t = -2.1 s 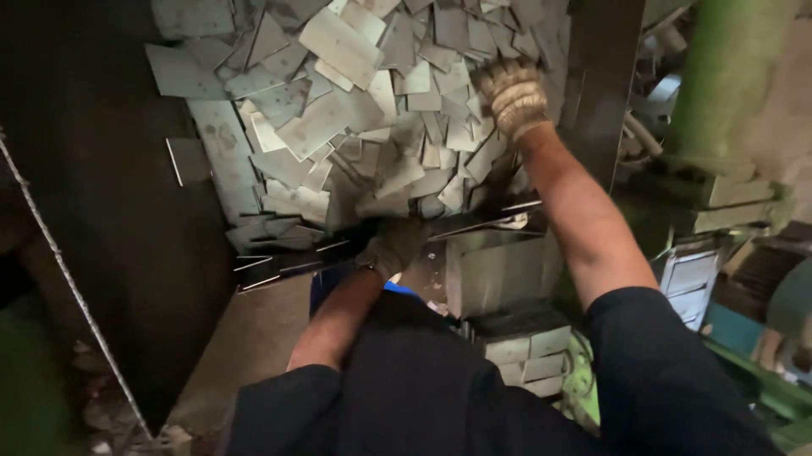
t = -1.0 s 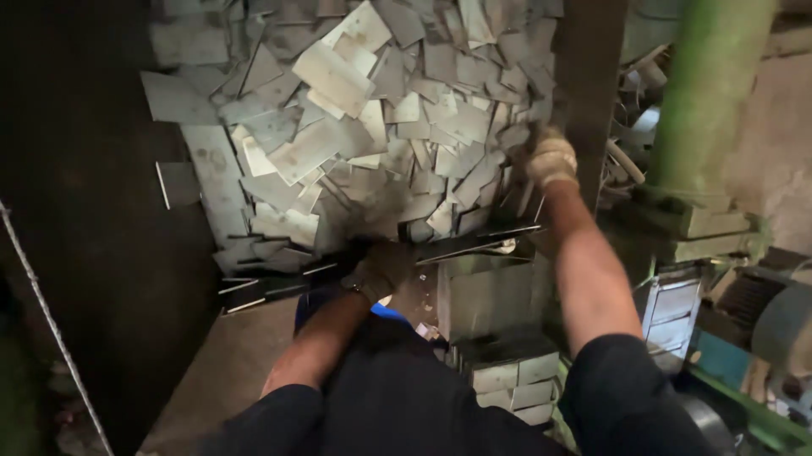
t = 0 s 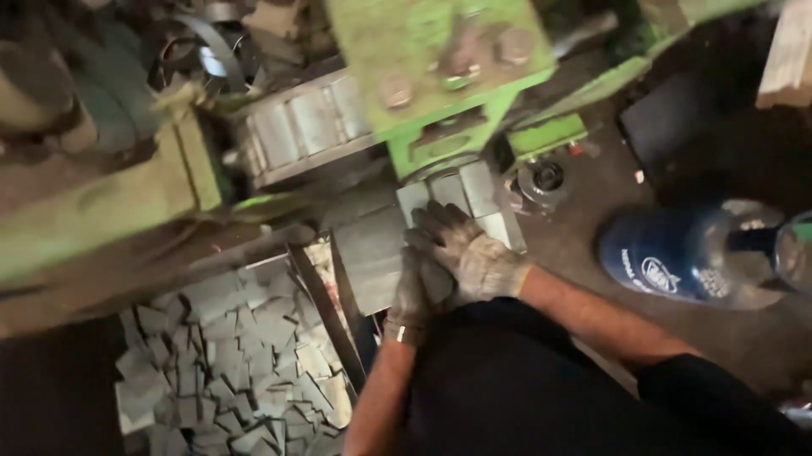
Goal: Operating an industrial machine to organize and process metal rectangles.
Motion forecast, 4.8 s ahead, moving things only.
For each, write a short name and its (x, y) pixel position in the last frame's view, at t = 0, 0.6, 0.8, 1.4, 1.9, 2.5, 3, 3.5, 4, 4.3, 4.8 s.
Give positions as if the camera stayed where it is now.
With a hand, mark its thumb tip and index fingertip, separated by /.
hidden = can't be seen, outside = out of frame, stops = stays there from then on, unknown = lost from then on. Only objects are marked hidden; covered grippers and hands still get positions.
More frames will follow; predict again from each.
small stack of metal plates: (435, 276) (426, 247) (418, 286) (418, 280) (417, 275) (359, 297) (361, 278) (380, 269) (377, 267) (385, 258) (393, 274)
left hand: (406, 247)/(435, 228) (438, 249)/(448, 248) (417, 275)/(418, 263) (426, 287)/(430, 281) (380, 282)/(405, 244) (318, 290)/(361, 258) (314, 264)/(390, 238) (320, 258)/(378, 226) (321, 256)/(394, 227) (312, 256)/(389, 212) (348, 254)/(398, 230)
right hand: (440, 303)/(408, 229) (532, 197)/(521, 175) (540, 152)/(537, 154) (549, 123)/(542, 126) (477, 214)/(456, 193) (383, 349)/(325, 275) (375, 319)/(351, 226) (406, 320)/(354, 237) (406, 305)/(375, 220) (461, 250)/(433, 213) (402, 311)/(363, 235)

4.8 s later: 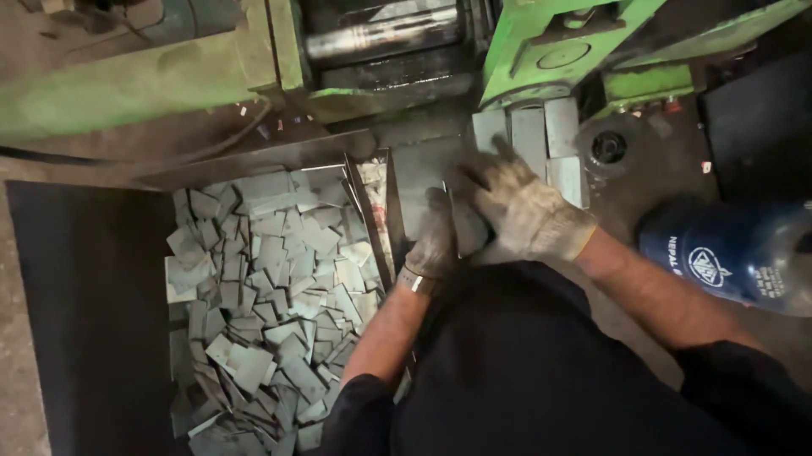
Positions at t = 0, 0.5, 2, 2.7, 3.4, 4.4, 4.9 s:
small stack of metal plates: (467, 223) (458, 192) (572, 164) hidden hidden hidden hidden
grey rectangular metal plate: hidden hidden outside (683, 45) (594, 163) (641, 118) (641, 118)
left hand: (423, 194)/(473, 178) (406, 184)/(434, 161) (532, 149)/(558, 128) (438, 252)/(453, 257) (434, 282)/(416, 278) (424, 287)/(403, 288) (457, 306)/(457, 311)
right hand: (471, 262)/(448, 177) (541, 228)/(537, 189) (694, 59)/(699, 18) (742, 10)/(751, 3) (580, 197)/(584, 181) (608, 131)/(641, 102) outside

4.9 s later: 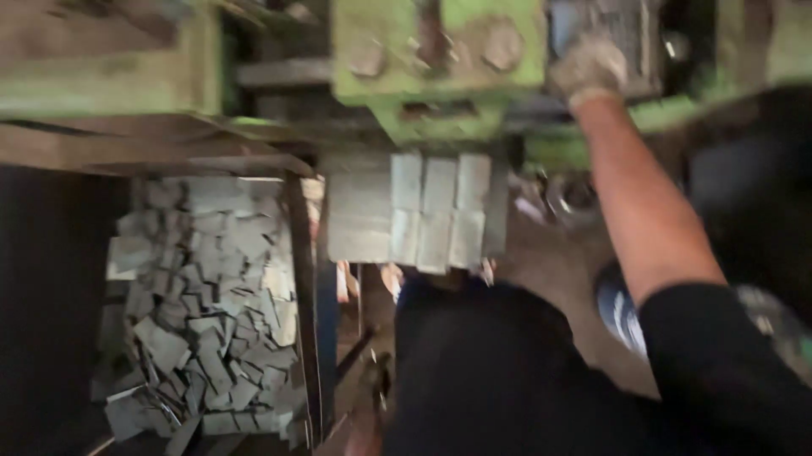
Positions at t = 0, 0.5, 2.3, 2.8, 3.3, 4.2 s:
grey rectangular metal plate: (566, 28) (618, 71) hidden hidden hidden hidden
left hand: (392, 363)/(395, 366) (378, 347)/(367, 338) (397, 285)/(402, 252) (385, 296)/(382, 266) (383, 291)/(385, 260) (397, 285)/(402, 258)
right hand: (557, 54)/(575, 52) (621, 87)/(630, 51) (458, 263)/(471, 246) unknown

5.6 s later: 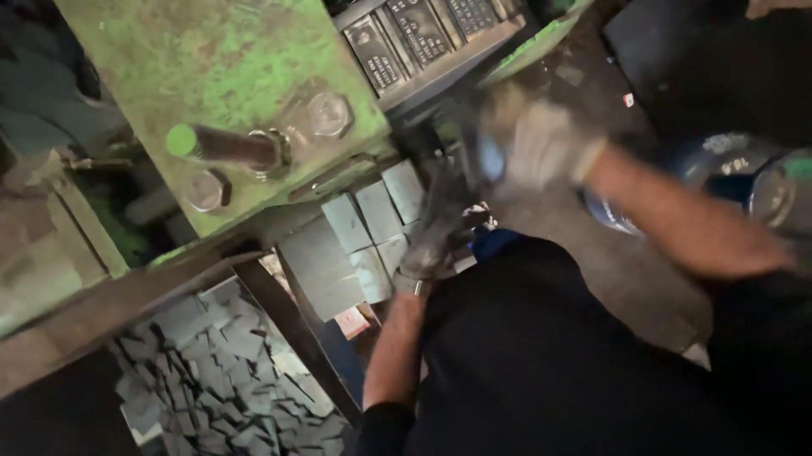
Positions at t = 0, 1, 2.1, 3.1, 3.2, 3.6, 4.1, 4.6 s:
small stack of metal plates: (444, 203) (412, 254) (427, 240) (440, 257) (442, 257) (442, 263) (418, 281) hidden
flat steel blank: (488, 155) (414, 9) (410, 28) (410, 28) (410, 28) (410, 28) (410, 28) hidden
flat steel blank: hidden hidden (429, 16) (444, 10) (444, 10) (444, 10) hidden hidden
flat steel blank: hidden hidden outside outside (451, 3) outside outside hidden
left hand: (459, 217)/(455, 184) (382, 269)/(375, 241) (405, 262)/(397, 234) (415, 271)/(407, 240) (416, 269)/(407, 239) (417, 265)/(409, 236) (393, 293)/(380, 260) (352, 353)/(339, 343)
right hand: (496, 168)/(474, 108) (432, 74)/outside (423, 36)/(404, 5) (453, 22)/outside (465, 38)/(451, 3) (494, 149)/(478, 139) (480, 146)/(480, 150) (483, 161)/(469, 173)

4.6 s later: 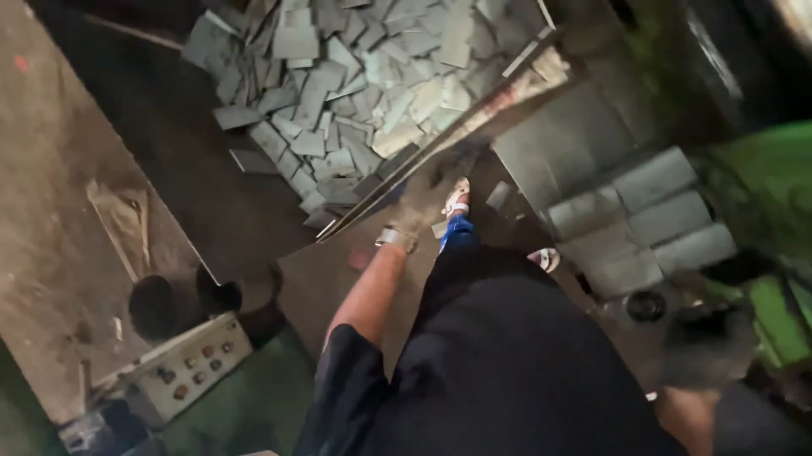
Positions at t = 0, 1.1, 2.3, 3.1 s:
small stack of metal plates: hidden hidden (496, 217) (595, 410)
left hand: (454, 173)/(456, 154) (307, 222)/(307, 206) (450, 173)/(525, 176) (613, 358)/(635, 350)
right hand: (726, 304)/(705, 288) (305, 148)/(318, 100) (523, 301)/(545, 246) (566, 444)/(671, 391)

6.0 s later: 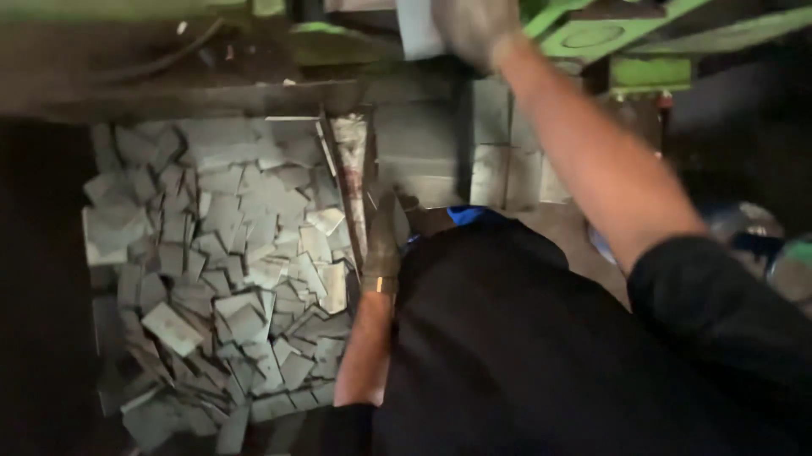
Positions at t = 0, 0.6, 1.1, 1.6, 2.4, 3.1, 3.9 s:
small stack of metal plates: (397, 222) (472, 137) (480, 132) (453, 147) (428, 163) (482, 141) (484, 142)
grey rectangular metal plate: (419, 28) (512, 132) stops
grey rectangular metal plate: hidden outside outside outside hidden (589, 131) (587, 119)
left hand: (389, 196)/(400, 188) (492, 138)/(490, 133) (501, 135)/(490, 120) (470, 158)/(473, 147) (448, 162)/(453, 162) (498, 148)/(489, 132) (500, 149)/(493, 138)
right hand: (415, 13)/(425, 7) (539, 132)/(546, 107) (528, 157)/(524, 122) (477, 89)/(482, 67) unknown

